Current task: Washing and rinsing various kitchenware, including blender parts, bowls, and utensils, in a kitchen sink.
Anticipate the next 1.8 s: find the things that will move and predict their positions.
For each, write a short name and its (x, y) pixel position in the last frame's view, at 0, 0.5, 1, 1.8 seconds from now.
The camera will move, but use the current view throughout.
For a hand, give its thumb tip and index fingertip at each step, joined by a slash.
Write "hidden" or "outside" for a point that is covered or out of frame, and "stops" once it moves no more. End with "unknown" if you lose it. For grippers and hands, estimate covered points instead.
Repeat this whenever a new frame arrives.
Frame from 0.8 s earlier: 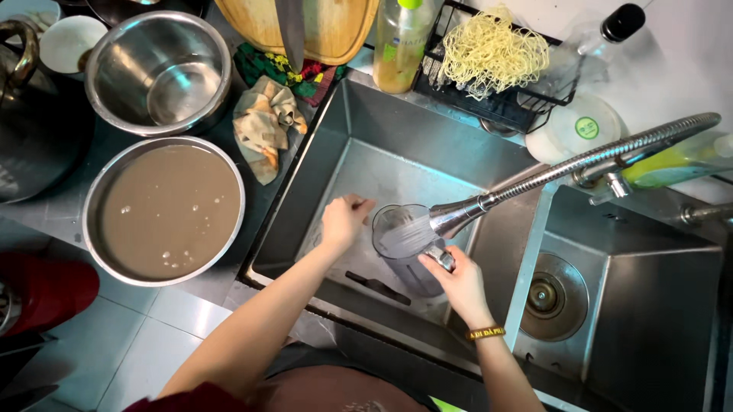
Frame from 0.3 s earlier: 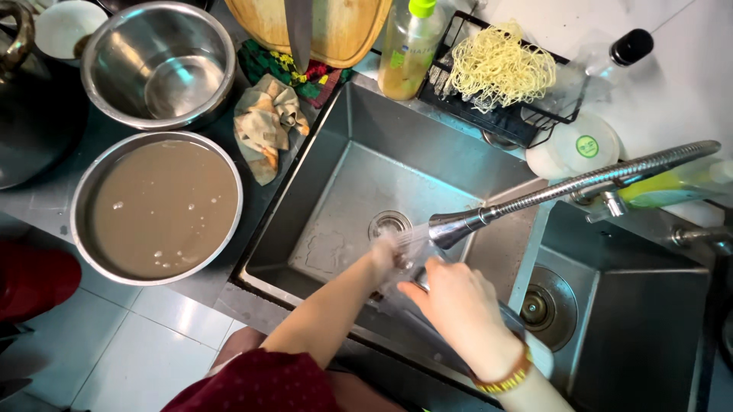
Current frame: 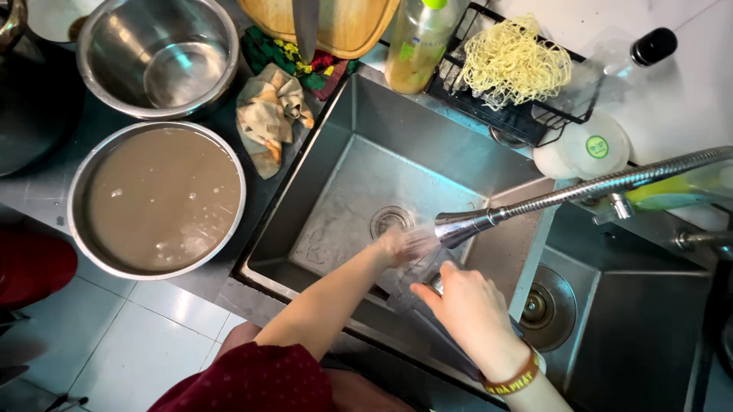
clear plastic blender jar: (441, 311) (394, 239) (370, 240) (395, 247)
left hand: (405, 236)/(412, 231) (351, 205)/(363, 230) (343, 237)/(347, 214) (386, 216)/(373, 224)
right hand: (413, 287)/(451, 290) (378, 258)/(398, 254) (410, 236)/(402, 223) (424, 260)/(424, 286)

